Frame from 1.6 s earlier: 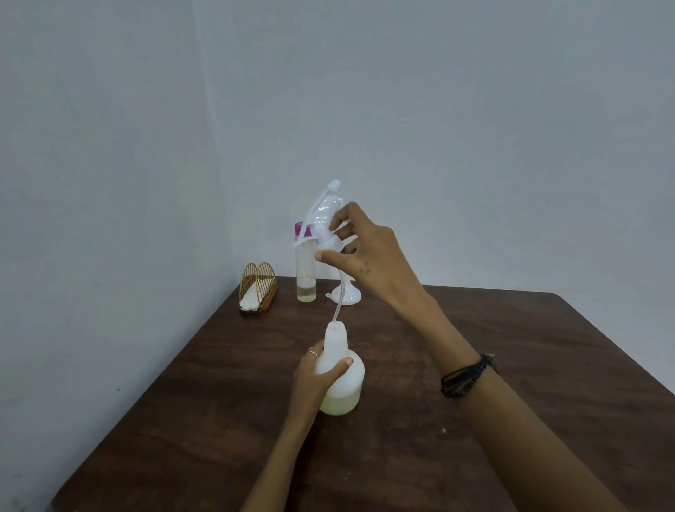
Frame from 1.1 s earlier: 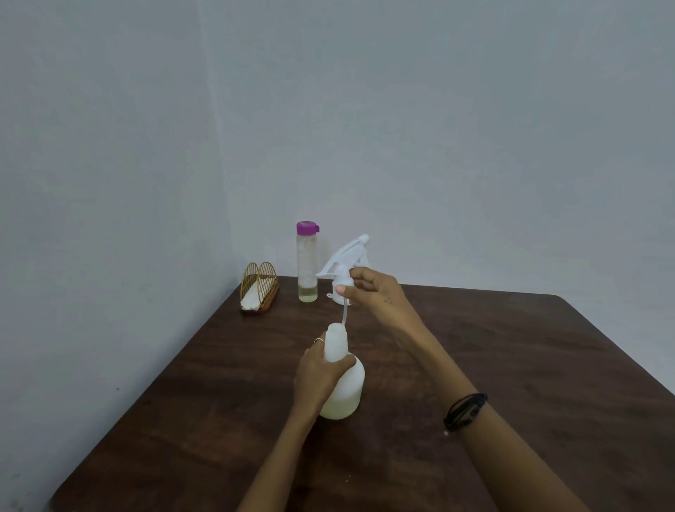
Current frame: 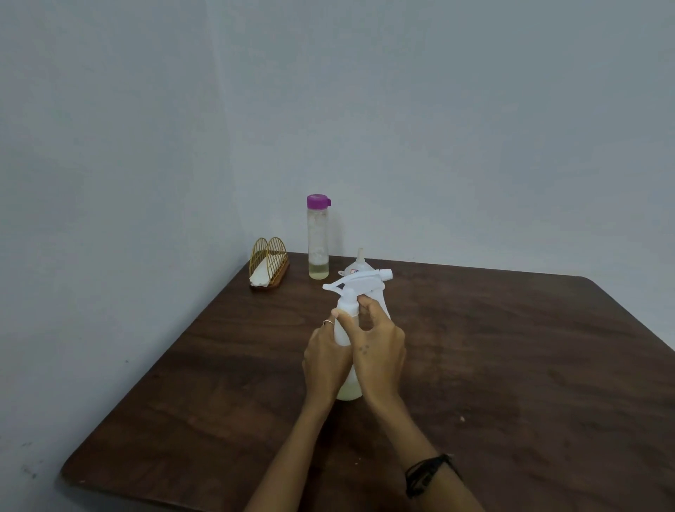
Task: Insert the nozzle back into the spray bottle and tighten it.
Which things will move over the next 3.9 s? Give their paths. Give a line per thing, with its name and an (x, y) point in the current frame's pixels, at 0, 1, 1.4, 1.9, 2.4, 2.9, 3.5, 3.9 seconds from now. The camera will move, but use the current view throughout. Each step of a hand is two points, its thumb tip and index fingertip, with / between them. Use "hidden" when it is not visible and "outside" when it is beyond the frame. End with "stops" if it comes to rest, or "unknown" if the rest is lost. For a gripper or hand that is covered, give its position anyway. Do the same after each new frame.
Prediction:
white trigger spray nozzle: (360, 284) (354, 289) (352, 296) (351, 293) (355, 293) (339, 290) stops
right hand: (340, 305)/(352, 295) (368, 272)/(358, 270) (352, 277)/(350, 274) (360, 283)/(344, 284) (349, 314)/(345, 315) (330, 336)/(359, 310) (333, 314)/(359, 291) (360, 312)/(357, 309)

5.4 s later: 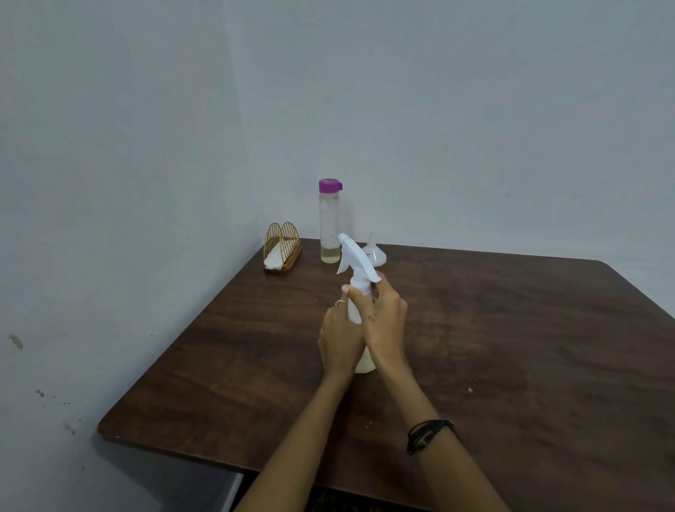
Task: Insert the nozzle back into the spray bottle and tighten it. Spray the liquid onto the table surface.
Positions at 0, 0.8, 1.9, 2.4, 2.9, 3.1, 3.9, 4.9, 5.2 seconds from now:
translucent spray bottle: (364, 355) (371, 355) (443, 452) (487, 472) outside outside (506, 431) (432, 272) (425, 252)
white trigger spray nozzle: (358, 260) (367, 266) (387, 325) (436, 328) (512, 349) (509, 351) (484, 294) (443, 208) (428, 203)
left hand: (364, 305)/(356, 307) (376, 313)/(366, 305) (348, 352)/(326, 324) (353, 352)/(331, 322) (459, 391)/(425, 350) (460, 392)/(425, 349) (447, 352)/(451, 350) (448, 292)/(426, 252) (440, 270)/(415, 237)
right hand: (345, 282)/(357, 268) (350, 287)/(363, 280) (370, 327)/(373, 360) (416, 324)/(411, 354) (487, 344)/(481, 380) (486, 343)/(487, 385) (464, 291)/(449, 317) (425, 236)/(428, 222) (416, 225)/(418, 217)

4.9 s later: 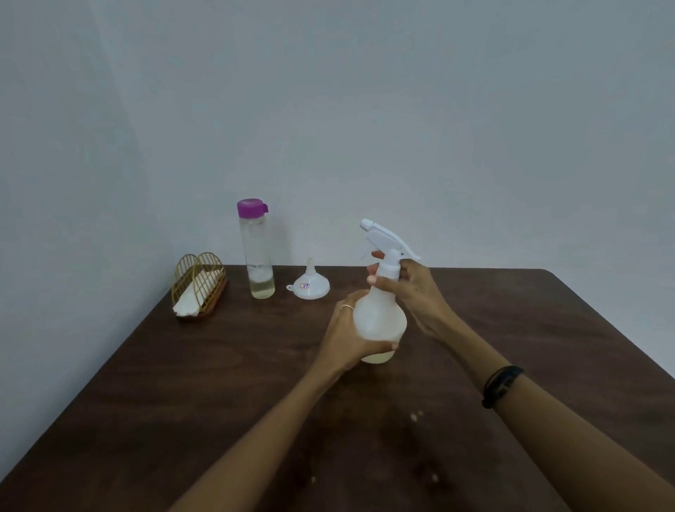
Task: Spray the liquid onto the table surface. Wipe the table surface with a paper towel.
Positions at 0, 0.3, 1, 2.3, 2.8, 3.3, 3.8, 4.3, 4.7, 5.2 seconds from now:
translucent spray bottle: (380, 320) (371, 284) (371, 273) stops
white trigger spray nozzle: (387, 242) (370, 225) (369, 214) stops
white paper towel: hidden hidden hidden hidden (184, 287) (186, 266) (197, 260) (230, 298) (276, 343) (260, 416)
left hand: (400, 342)/(372, 290) (390, 303)/(359, 262) (372, 314)/(347, 287) (194, 318)/(176, 306) (207, 321)/(172, 303) (206, 320)/(172, 302) (207, 320)/(173, 302) (208, 335)/(164, 307) (217, 469)/(189, 386) outside/(200, 420)
right hand: (368, 278)/(370, 256) (358, 253)/(361, 241) (360, 247)/(366, 228) (174, 301)/(186, 297) (184, 278)/(187, 289) (190, 253)/(188, 256) (210, 251)/(206, 249) (253, 277)/(247, 276) (278, 316)/(278, 327) (221, 412)/(242, 372)

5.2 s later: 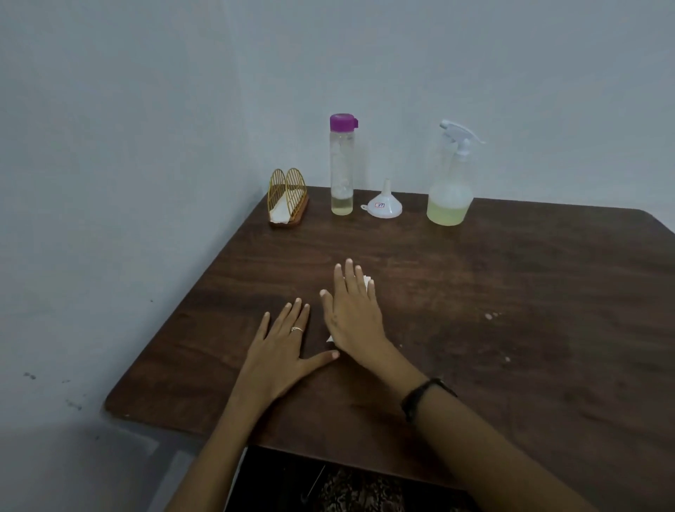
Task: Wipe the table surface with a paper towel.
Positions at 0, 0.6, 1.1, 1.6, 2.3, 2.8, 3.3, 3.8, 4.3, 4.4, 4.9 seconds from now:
white paper towel: (355, 299) (428, 274) (462, 282) (476, 291) (551, 312) (538, 328) (407, 301) (320, 316) (347, 355) (363, 354) (457, 349)
left hand: (337, 353)/(305, 297) (338, 352)/(307, 297) (338, 352)/(306, 298) (340, 357)/(306, 299) (372, 357)/(334, 302) (355, 367)/(324, 309) (351, 363)/(323, 310) (303, 320)/(292, 288) (334, 349)/(325, 311) (341, 362)/(336, 319) (351, 378)/(344, 327)
right hand: (326, 290)/(339, 264) (403, 268)/(422, 252) (435, 274)/(459, 260) (448, 283)/(475, 268) (533, 303)/(543, 287) (499, 314)/(536, 300) (376, 292)/(404, 274) (288, 331)/(308, 295) (310, 379)/(332, 325) (334, 357)/(355, 318) (432, 340)/(452, 312)

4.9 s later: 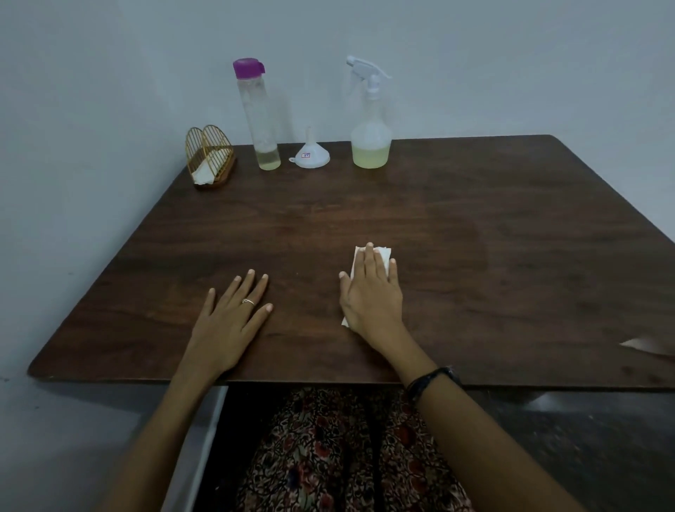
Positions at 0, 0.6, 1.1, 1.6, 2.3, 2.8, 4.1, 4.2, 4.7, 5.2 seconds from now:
white paper towel: (369, 274) (451, 272) (454, 278) (341, 286) (313, 305) (438, 305) (417, 231) (429, 226) (492, 240) (512, 286)
left hand: (264, 310)/(263, 270) (266, 304)/(261, 272) (268, 303)/(261, 272) (280, 297)/(272, 267) (294, 316)/(290, 279) (366, 329)/(347, 294) (430, 304)/(395, 269) (426, 306)/(393, 264) (422, 307)/(393, 265) (423, 304)/(393, 270)
right hand: (344, 270)/(364, 243) (423, 268)/(447, 245) (421, 274)/(453, 254) (307, 284)/(335, 256) (272, 339)/(288, 305) (411, 308)/(425, 274) (398, 231)/(408, 210) (411, 224)/(422, 204) (468, 234)/(489, 217) (481, 274)/(518, 260)

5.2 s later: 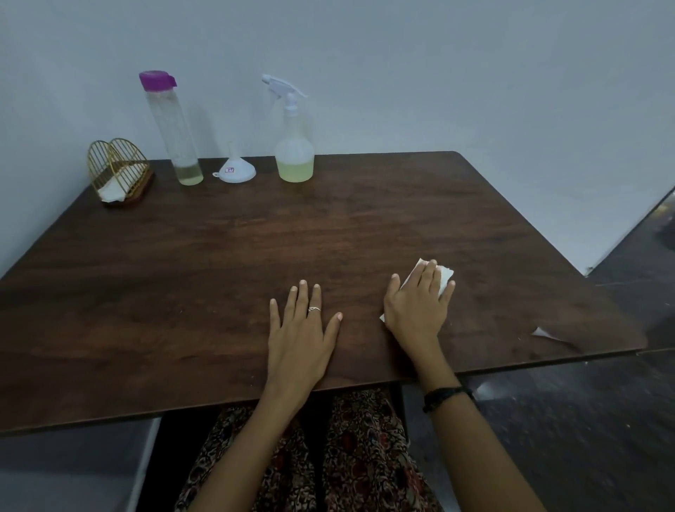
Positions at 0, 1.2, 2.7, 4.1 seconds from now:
white paper towel: (424, 285) (403, 238) hidden (423, 266)
left hand: (341, 309)/(315, 279) (399, 289)/(385, 285) (429, 303)/(421, 273) (466, 293)/(443, 255)
right hand: (397, 277)/(428, 262) (385, 235)/(391, 219) unknown

